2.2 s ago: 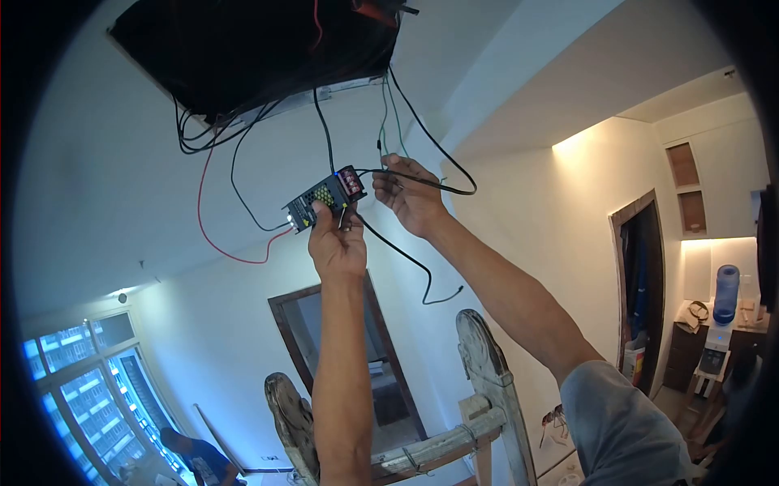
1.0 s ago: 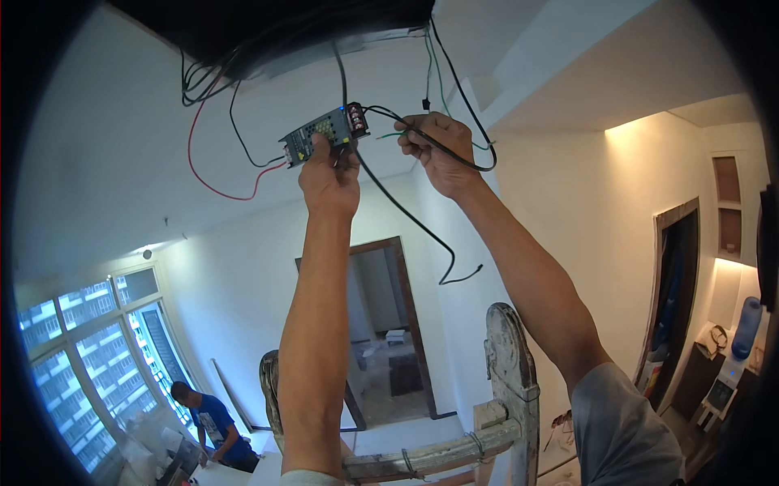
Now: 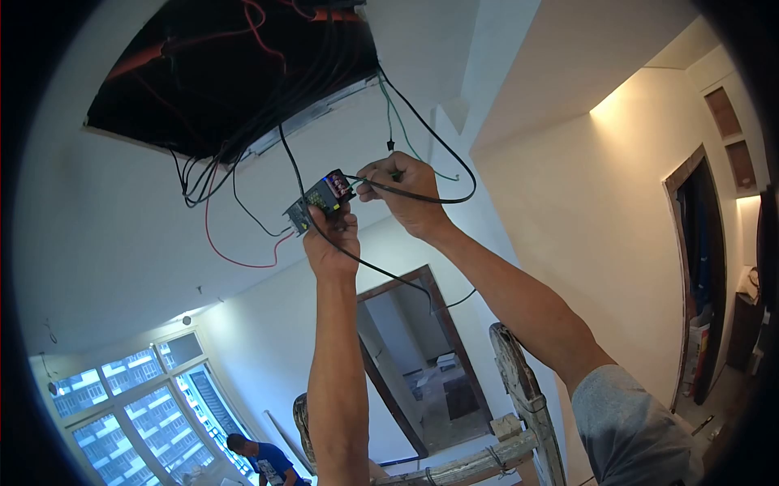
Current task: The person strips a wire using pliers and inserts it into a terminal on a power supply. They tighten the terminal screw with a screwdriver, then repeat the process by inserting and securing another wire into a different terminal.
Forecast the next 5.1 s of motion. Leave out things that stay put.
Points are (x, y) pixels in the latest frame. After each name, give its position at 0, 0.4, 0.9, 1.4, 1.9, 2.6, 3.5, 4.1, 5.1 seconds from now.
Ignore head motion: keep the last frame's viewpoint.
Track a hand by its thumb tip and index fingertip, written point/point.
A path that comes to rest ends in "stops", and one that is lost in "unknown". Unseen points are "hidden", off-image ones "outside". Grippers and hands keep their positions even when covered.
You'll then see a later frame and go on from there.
black power supply: (319, 200) (319, 202) (319, 201) (320, 201) (321, 200) (330, 198) (343, 199) stops
green wire: (362, 182) (360, 183) (360, 184) (361, 183) (364, 182) (377, 181) (398, 183) stops
left hand: (309, 202)/(322, 194) (309, 202)/(322, 196) (311, 202)/(323, 197) (312, 202)/(324, 197) (314, 199)/(325, 195) (321, 199)/(334, 194) (327, 203)/(347, 197) (330, 204)/(342, 198) (334, 205)/(351, 200)
right hand: (370, 168)/(374, 176) (372, 168)/(377, 177) (370, 167)/(377, 178) (370, 178)/(376, 177) (366, 181)/(371, 176) (374, 184)/(378, 179) (383, 185)/(385, 185) (387, 188)/(390, 182) (389, 187)/(391, 185)

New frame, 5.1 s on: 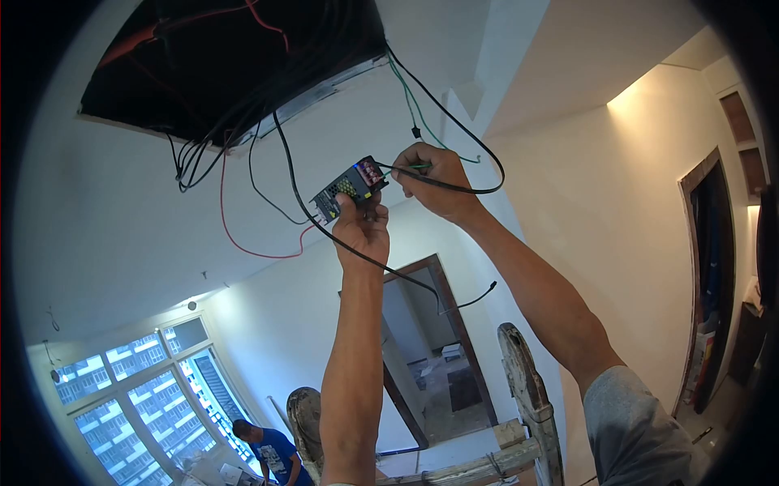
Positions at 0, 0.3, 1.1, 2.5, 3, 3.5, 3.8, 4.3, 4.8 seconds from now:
black power supply: (348, 187) (349, 187) (355, 192) (345, 196) (343, 199) (342, 202) (339, 206) (337, 211) (327, 213)
green wire: (409, 168) (412, 168) (409, 169) (417, 153) stops
yellow and black screwdriver: hidden hidden hidden hidden hidden hidden hidden (724, 380) (236, 286)
right hand: (396, 171)/(399, 169) (399, 174)/(401, 170) (397, 174)/(400, 169) (580, 342)/(579, 341) unknown

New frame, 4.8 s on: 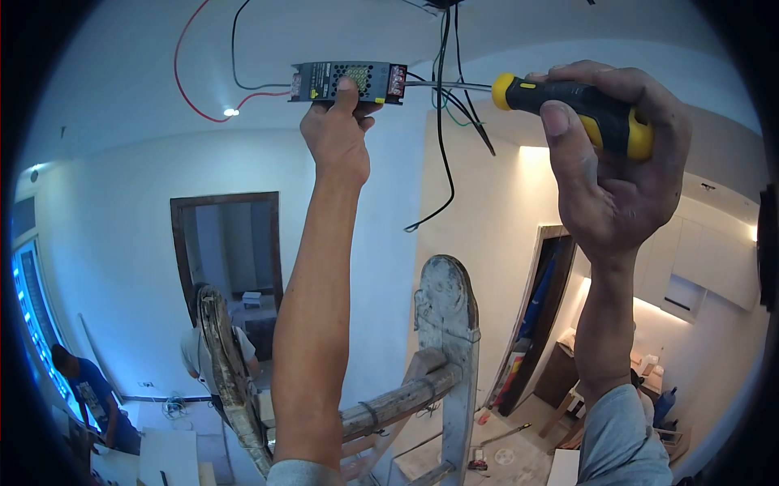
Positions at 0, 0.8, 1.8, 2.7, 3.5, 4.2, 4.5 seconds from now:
yellow and black screwdriver: (536, 97) (524, 95) (432, 61) (432, 60) hidden hidden hidden
right hand: (556, 108)/(610, 67) (537, 95)/(580, 54) (436, 69)/(414, 18) (448, 85)/(420, 34) (585, 405)/(594, 401) unknown

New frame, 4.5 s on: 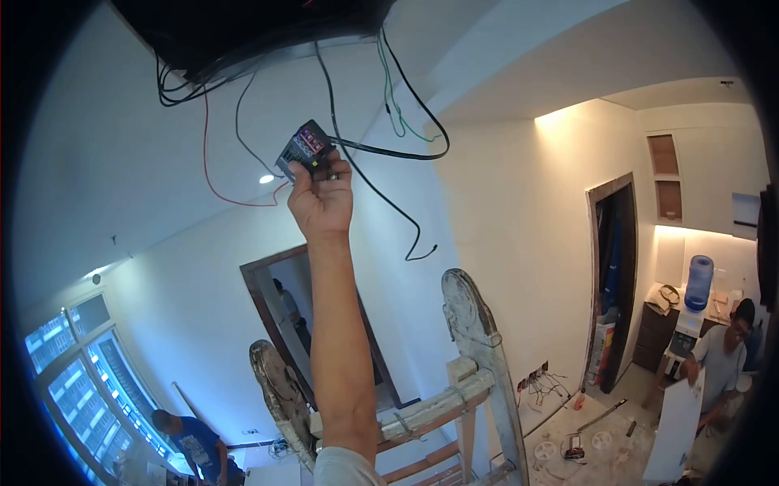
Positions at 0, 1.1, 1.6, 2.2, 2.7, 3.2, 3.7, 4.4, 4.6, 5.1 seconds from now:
green wire: (396, 126) (374, 117) (375, 114) (346, 134) (346, 136) (346, 140) (342, 144) (365, 129) (371, 130) (383, 136)

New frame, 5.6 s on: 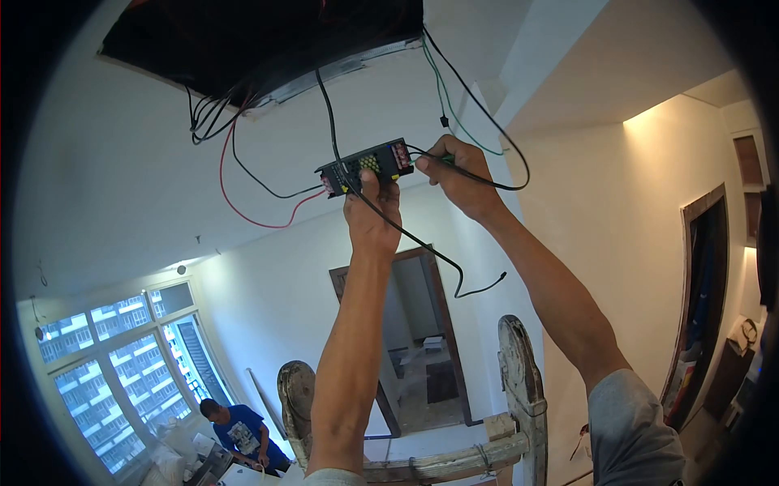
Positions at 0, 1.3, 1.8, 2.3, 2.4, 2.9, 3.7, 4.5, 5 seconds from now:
green wire: (438, 159) (418, 151) stops
yellow and black screwdriver: hidden hidden hidden hidden hidden (672, 309) (442, 155) (415, 151) (388, 191)
right hand: (418, 160)/(429, 164) (476, 202)/(472, 166) unknown

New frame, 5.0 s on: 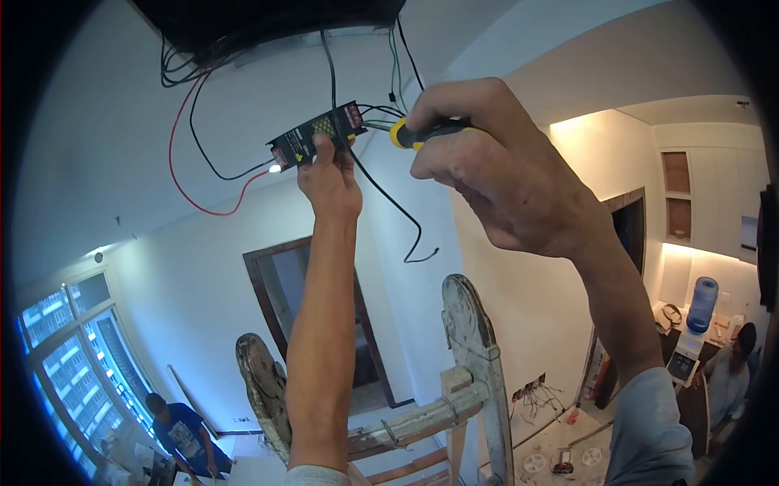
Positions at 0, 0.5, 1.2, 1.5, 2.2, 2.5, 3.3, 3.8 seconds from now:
yellow and black screwdriver: (414, 132) (392, 134) (396, 126) (397, 126) (397, 128) (375, 136) (386, 132) (374, 146)
right hand: (440, 168)/(435, 158) (416, 159)/(415, 121) (445, 144)/(420, 108) (454, 144)/(421, 109) (452, 151)/(423, 105) (404, 149)/(391, 116) (441, 140)/(407, 116) (434, 163)/(395, 136)

